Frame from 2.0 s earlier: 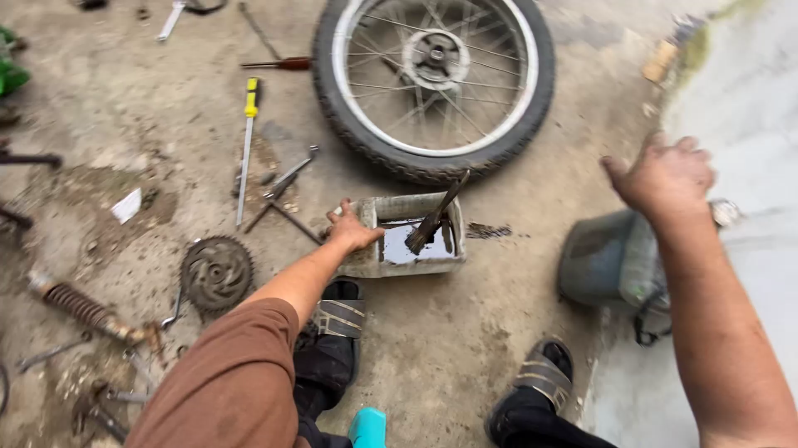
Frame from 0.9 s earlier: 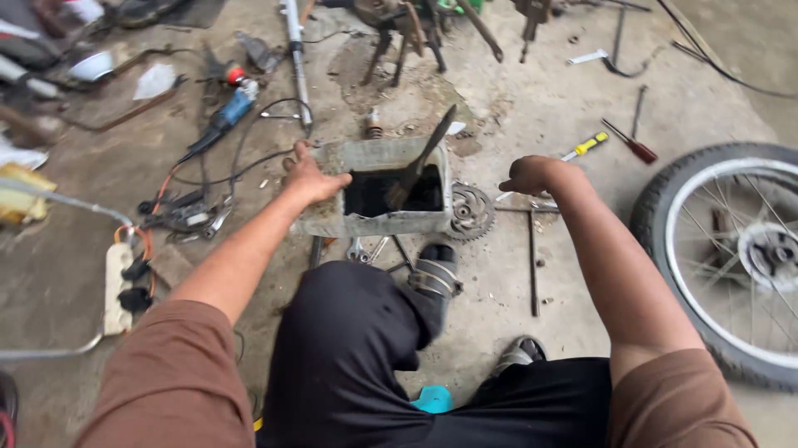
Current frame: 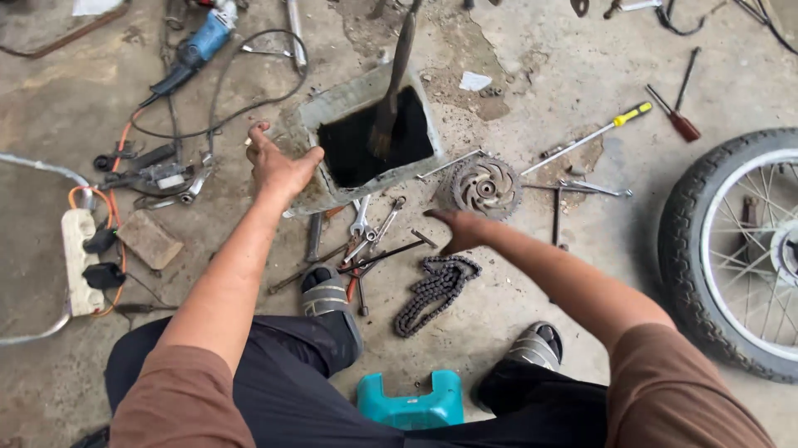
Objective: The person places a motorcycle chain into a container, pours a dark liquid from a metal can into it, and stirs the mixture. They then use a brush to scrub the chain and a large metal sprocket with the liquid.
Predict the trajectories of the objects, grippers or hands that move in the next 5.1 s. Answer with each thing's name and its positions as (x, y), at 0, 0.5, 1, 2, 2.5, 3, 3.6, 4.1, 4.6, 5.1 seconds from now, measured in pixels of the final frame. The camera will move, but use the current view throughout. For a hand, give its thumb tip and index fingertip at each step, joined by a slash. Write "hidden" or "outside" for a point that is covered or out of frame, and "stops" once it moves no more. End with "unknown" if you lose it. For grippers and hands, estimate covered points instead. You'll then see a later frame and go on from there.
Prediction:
cut-open plastic container: (355, 139) (380, 132) (396, 133) (408, 164) (414, 181) (418, 173) (424, 194) (457, 219) (474, 239) (454, 257)
dark-handled brush: (394, 81) (409, 101) (429, 112) (459, 153) (468, 185) (475, 178) (483, 198) (511, 215) (526, 235) (526, 235)
motorcycle chain: (435, 292) (435, 292) (430, 293) (460, 284) (493, 260) (541, 256) (568, 259) (682, 204) (598, 214) (503, 224)
left hand: (321, 151)/(269, 127) (330, 141)/(285, 117) (346, 132)/(299, 101) (388, 163)/(343, 110) (406, 172)/(375, 106) (399, 166)/(373, 103) (406, 183)/(393, 127) (441, 216)/(421, 169) (459, 236)/(432, 203) (448, 254)/(431, 224)
right hand: (439, 260)/(421, 214) (468, 271)/(465, 254) (461, 302)/(433, 251) (499, 272)/(479, 250) (547, 266)/(519, 238) (527, 239)/(507, 231) (520, 278)/(512, 234) (665, 201)/(692, 170) unknown

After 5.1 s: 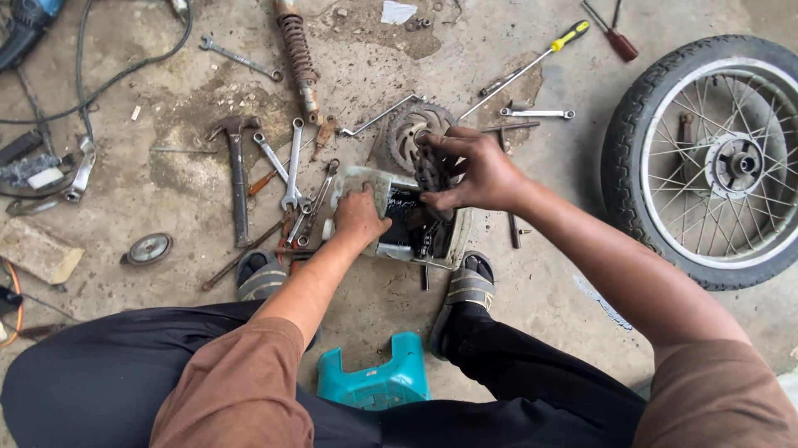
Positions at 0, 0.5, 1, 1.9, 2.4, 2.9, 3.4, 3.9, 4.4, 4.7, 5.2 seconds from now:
cut-open plastic container: (397, 218) (387, 234) (399, 239) (396, 231) (438, 215) (438, 217) (438, 217) (440, 216) (440, 205) stops
dark-handled brush: (461, 187) (461, 187) (495, 190) (551, 194) (520, 196) (499, 188) (500, 179) (564, 196) (543, 223) (529, 240) (529, 240)
motorcycle chain: (433, 180) (402, 228) (447, 212) stops
grey oil can with handle: (667, 399) (667, 399) (667, 399) (667, 399) (667, 399) (667, 399) (667, 399) (667, 399) (667, 399) (777, 440) (727, 424)
left hand: (389, 217)/(367, 186) (367, 240)/(357, 208) (376, 243)/(366, 203) (371, 231)/(349, 193) (427, 217)/(410, 183) (410, 197)/(391, 164) (423, 204)/(391, 172) (444, 198)/(439, 161) (606, 257)/(621, 240) (715, 353)/(739, 342) (789, 407)/outside
right hand: (426, 198)/(422, 136) (384, 250)/(386, 211) (429, 223)/(433, 195) (582, 183)/(587, 190) (549, 193)/(548, 187) (497, 186)/(496, 182) (496, 179)/(498, 184) (581, 188)/(577, 193) (781, 320)/outside outside (739, 441)/(761, 444)

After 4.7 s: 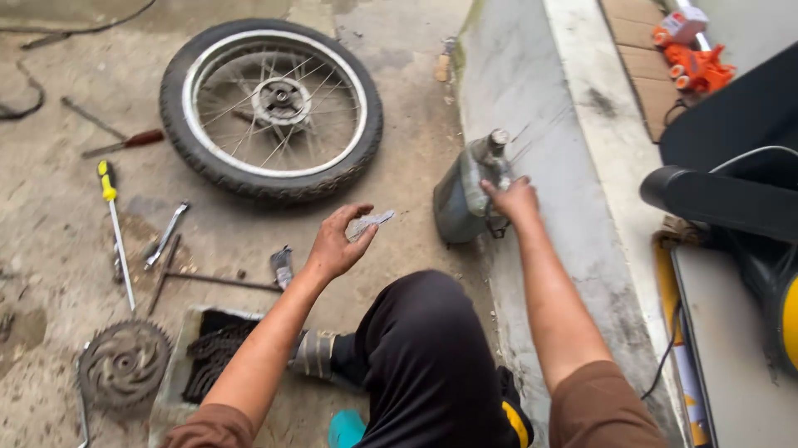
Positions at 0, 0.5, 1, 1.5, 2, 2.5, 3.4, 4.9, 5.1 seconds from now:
grey oil can with handle: (471, 189) (449, 220) (430, 239) (431, 238) (427, 240) (369, 251) (274, 329) (299, 310) (300, 313)
small can cap: (499, 138) (450, 176) (422, 199) (422, 195) (423, 190) (289, 291) hidden hidden hidden
left hand: (373, 227)/(371, 207) (420, 198)/(427, 177) (413, 216)/(406, 195) (424, 210)/(416, 202) (419, 205)/(415, 191) (306, 282)/(305, 275) (314, 335)/(328, 321) (331, 325)/(348, 326) (328, 328)/(344, 330)
right hand: (483, 179)/(524, 178) (458, 220)/(469, 202) (446, 237)/(447, 213) (444, 235)/(444, 212) (442, 239)/(444, 217) (374, 249)/(376, 229) (253, 341)/(263, 318) (261, 338)/(268, 312) (256, 342)/(265, 314)

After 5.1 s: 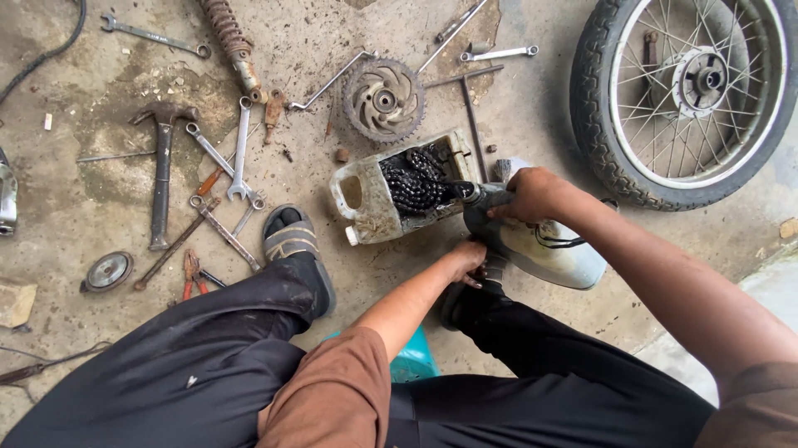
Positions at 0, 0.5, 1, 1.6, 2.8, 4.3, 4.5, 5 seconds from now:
left hand: (489, 246)/(490, 259) (463, 220)/(464, 226) (464, 220)/(462, 220) (465, 221)/(465, 222) (468, 224)/(467, 224) stops
right hand: (491, 210)/(510, 198) (486, 207)/(505, 191) (502, 202)/(495, 183) stops

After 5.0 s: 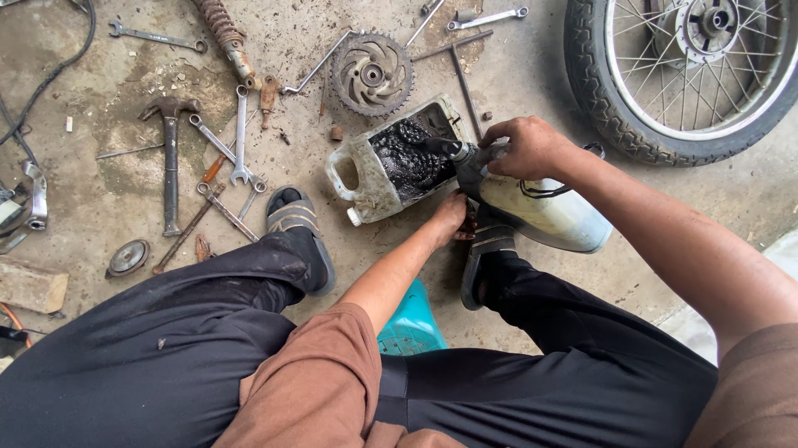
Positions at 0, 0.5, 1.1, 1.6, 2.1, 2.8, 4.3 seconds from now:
grey oil can with handle: (534, 199) (541, 198) (545, 191) (556, 183) (621, 205) (653, 215) (749, 238)
small can cap: hidden hidden hidden hidden (568, 144) hidden outside
left hand: (466, 196)/(467, 195) (473, 190)/(472, 188) (483, 182)/(482, 176) (483, 173)/(480, 164) (598, 147)/(583, 131) (618, 180)/(629, 157) (475, 80)/(470, 60)
right hand: (488, 164)/(479, 148) (494, 160)/(485, 142) (515, 158)/(507, 135) (546, 160)/(541, 132) (623, 200)/(629, 176) (646, 203)/(653, 181) (791, 266)/outside

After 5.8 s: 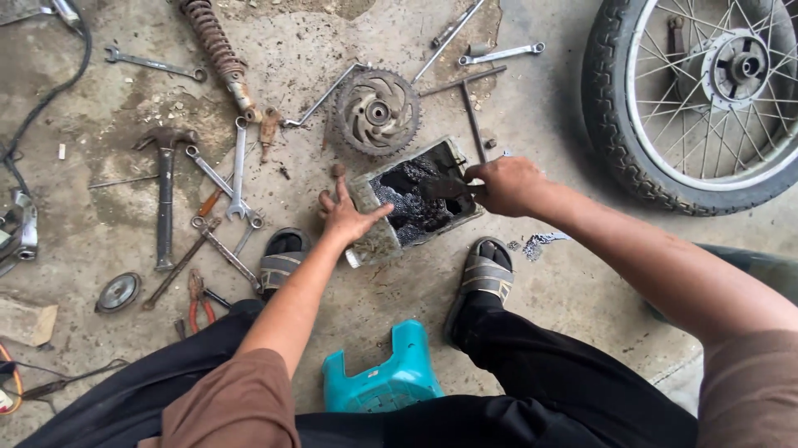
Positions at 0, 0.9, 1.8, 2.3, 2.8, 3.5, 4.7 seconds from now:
cut-open plastic container: (405, 203) (342, 193) (421, 147) stops
dark-handled brush: (449, 189) (402, 176) (474, 118) (466, 146) (451, 152) (472, 141) (483, 129)
left hand: (390, 207)/(337, 175) (312, 178)/(280, 176) (313, 120)/(306, 91) (409, 119)/(414, 114) (405, 155)/(399, 106) (405, 174)/(401, 109) (407, 176)/(401, 107)
right hand: (476, 198)/(468, 183) (414, 176)/(407, 161) (463, 123)/(463, 122) (462, 151)/(459, 146) (455, 145)/(450, 147) (469, 155)/(463, 150) (466, 138)/(465, 134)

